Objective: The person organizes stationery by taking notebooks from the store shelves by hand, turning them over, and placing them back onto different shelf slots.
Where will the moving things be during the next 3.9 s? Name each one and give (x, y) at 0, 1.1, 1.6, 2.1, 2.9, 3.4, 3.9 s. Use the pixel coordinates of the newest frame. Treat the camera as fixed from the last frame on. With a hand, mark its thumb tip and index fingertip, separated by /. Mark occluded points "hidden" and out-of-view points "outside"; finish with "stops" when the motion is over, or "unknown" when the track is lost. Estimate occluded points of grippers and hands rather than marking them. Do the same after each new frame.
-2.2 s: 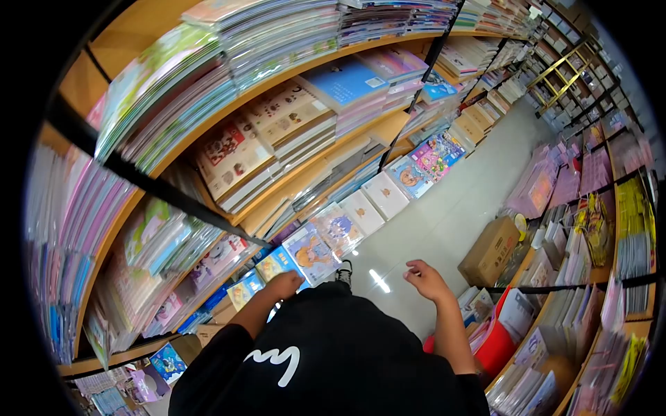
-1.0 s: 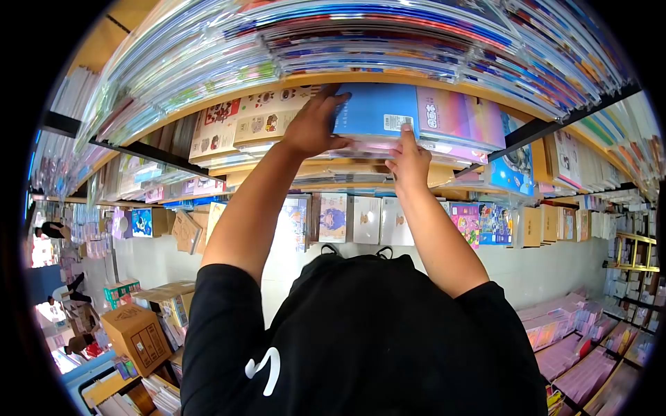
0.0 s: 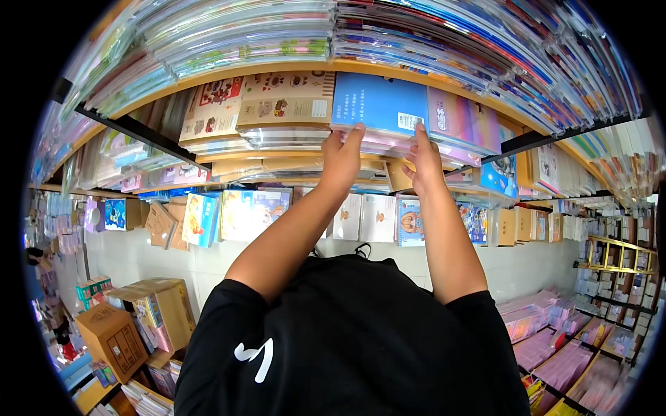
blue notebook stack: (379, 104) (381, 105) (379, 110) (374, 112) (377, 139) (372, 172) (376, 154)
left hand: (358, 127)/(351, 130) (340, 110)/(343, 121) (352, 135)/(336, 129) (340, 115)/(337, 125) (353, 137)/(349, 140) (346, 153)/(347, 158) (349, 134)/(344, 148)
right hand: (420, 124)/(415, 138) (416, 123)/(413, 137) (418, 136)/(414, 137) (417, 124)/(407, 128) (419, 142)/(408, 152) (412, 166)/(402, 167) (414, 147)/(403, 152)

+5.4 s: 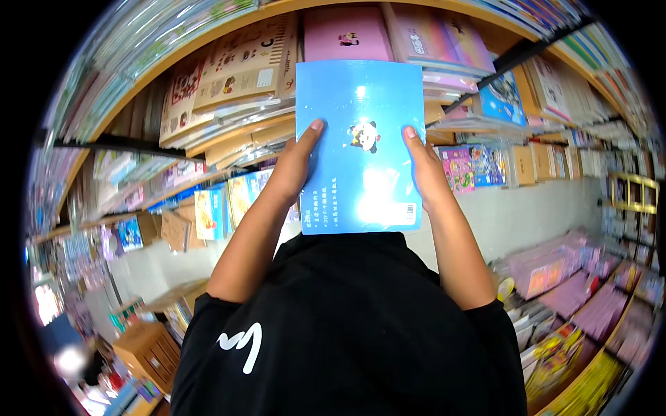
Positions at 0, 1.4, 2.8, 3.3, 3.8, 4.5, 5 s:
blue notebook stack: (360, 142) outside (396, 406) (402, 413) outside outside outside
left hand: (319, 121)/(327, 131) outside/(418, 408) (413, 405)/(407, 393) (415, 414)/(409, 401) (417, 405)/(407, 392) (416, 415)/(408, 407) outside/(411, 412)
right hand: (410, 128)/(401, 133) outside outside/(383, 406) (390, 412)/(389, 397) outside/(382, 400) outside/(395, 402) outside

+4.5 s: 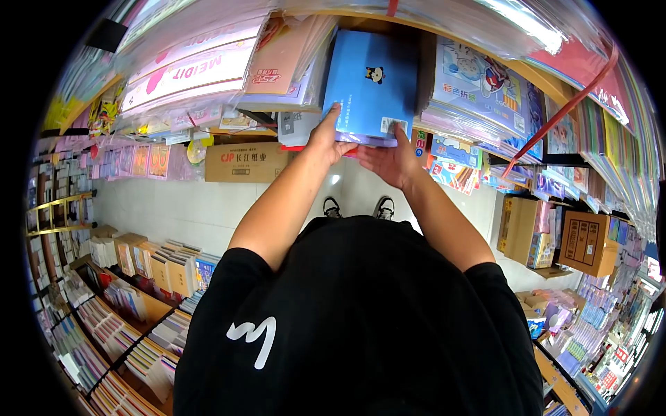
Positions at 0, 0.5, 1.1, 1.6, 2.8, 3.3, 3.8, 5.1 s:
blue notebook stack: (371, 85) (373, 66) (371, 64) (368, 69) (368, 69) hidden hidden hidden
left hand: (338, 103)/(348, 112) (341, 76)/(346, 87) (336, 115)/(331, 121) (322, 213)/(321, 218) (344, 319)/(351, 317) (339, 411)/(340, 413) outside outside
right hand: (399, 124)/(366, 141) (400, 94)/(373, 99) (390, 109)/(372, 123) (372, 141)/(368, 153) (298, 281)/(304, 276) (300, 394)/(301, 386) outside/(301, 414) outside/(311, 406)

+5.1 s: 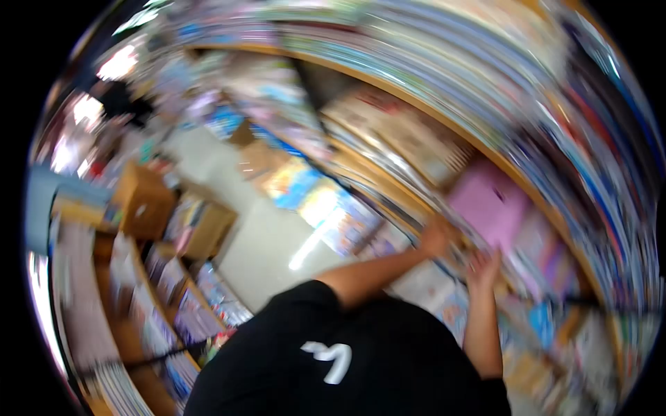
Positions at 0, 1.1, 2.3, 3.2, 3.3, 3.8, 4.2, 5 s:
pink notebook stack: (489, 205) (491, 203) (496, 200) (490, 206) (488, 210) (481, 222) (479, 221) (474, 229)
left hand: (459, 228)/(449, 221) (462, 212)/(445, 217) (468, 221)/(446, 205) (465, 225)/(449, 209) (461, 230)/(444, 214) (464, 224)/(449, 230) (469, 219)/(465, 223) (456, 230)/(451, 234)
right hand: (497, 245)/(480, 248) (498, 241)/(488, 245) (504, 243)/(487, 255) (500, 247)/(489, 253) (497, 252)/(485, 259) (493, 257)/(482, 258) (492, 243)/(482, 244) (485, 255)/(475, 254)

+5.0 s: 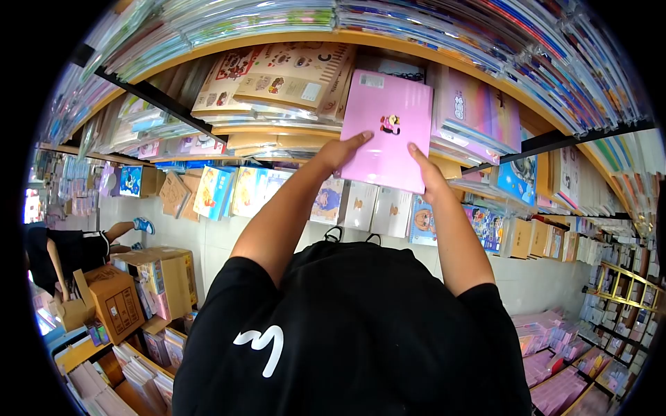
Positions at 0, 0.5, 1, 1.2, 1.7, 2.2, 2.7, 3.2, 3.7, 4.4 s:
pink notebook stack: (387, 128) (379, 162) (367, 199) (381, 232) (404, 381) outside outside outside outside outside
left hand: (367, 137)/(367, 145) (356, 167)/(352, 179) (341, 202)/(338, 205) (356, 234)/(349, 228) (393, 377)/(390, 356) outside outside outside outside outside
right hand: (410, 145)/(403, 151) (405, 185)/(399, 188) (388, 228)/(385, 229) (396, 266)/(389, 260) (390, 404)/(382, 388) outside outside outside outside outside

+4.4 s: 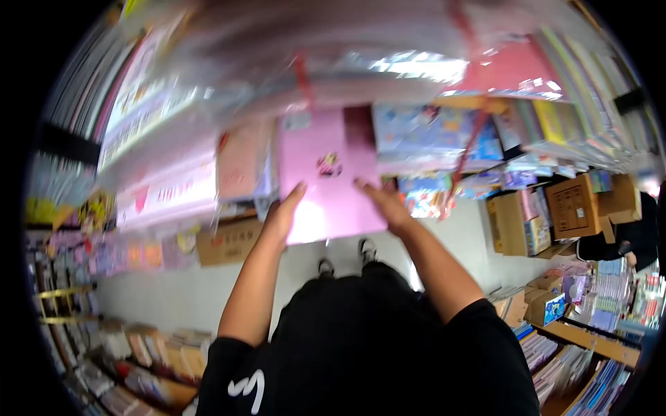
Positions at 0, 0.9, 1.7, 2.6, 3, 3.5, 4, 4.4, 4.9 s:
pink notebook stack: (331, 172) (326, 163) (328, 150) (326, 141) (324, 134) (321, 119) (323, 120) stops
left hand: (302, 186)/(307, 189) (299, 180)/(301, 186) (299, 162)/(300, 160) (294, 178)/(301, 182) (299, 156)/(309, 169) (294, 141)/(315, 154) (297, 139)/(322, 170) (298, 141)/(323, 177) (299, 141)/(325, 175)
right hand: (360, 183)/(353, 184) (365, 194)/(360, 213) (368, 161)/(361, 163) (367, 166)/(358, 174) (357, 156)/(352, 167) (356, 143)/(343, 150) (348, 137)/(335, 156) (361, 166)/(349, 182) outside

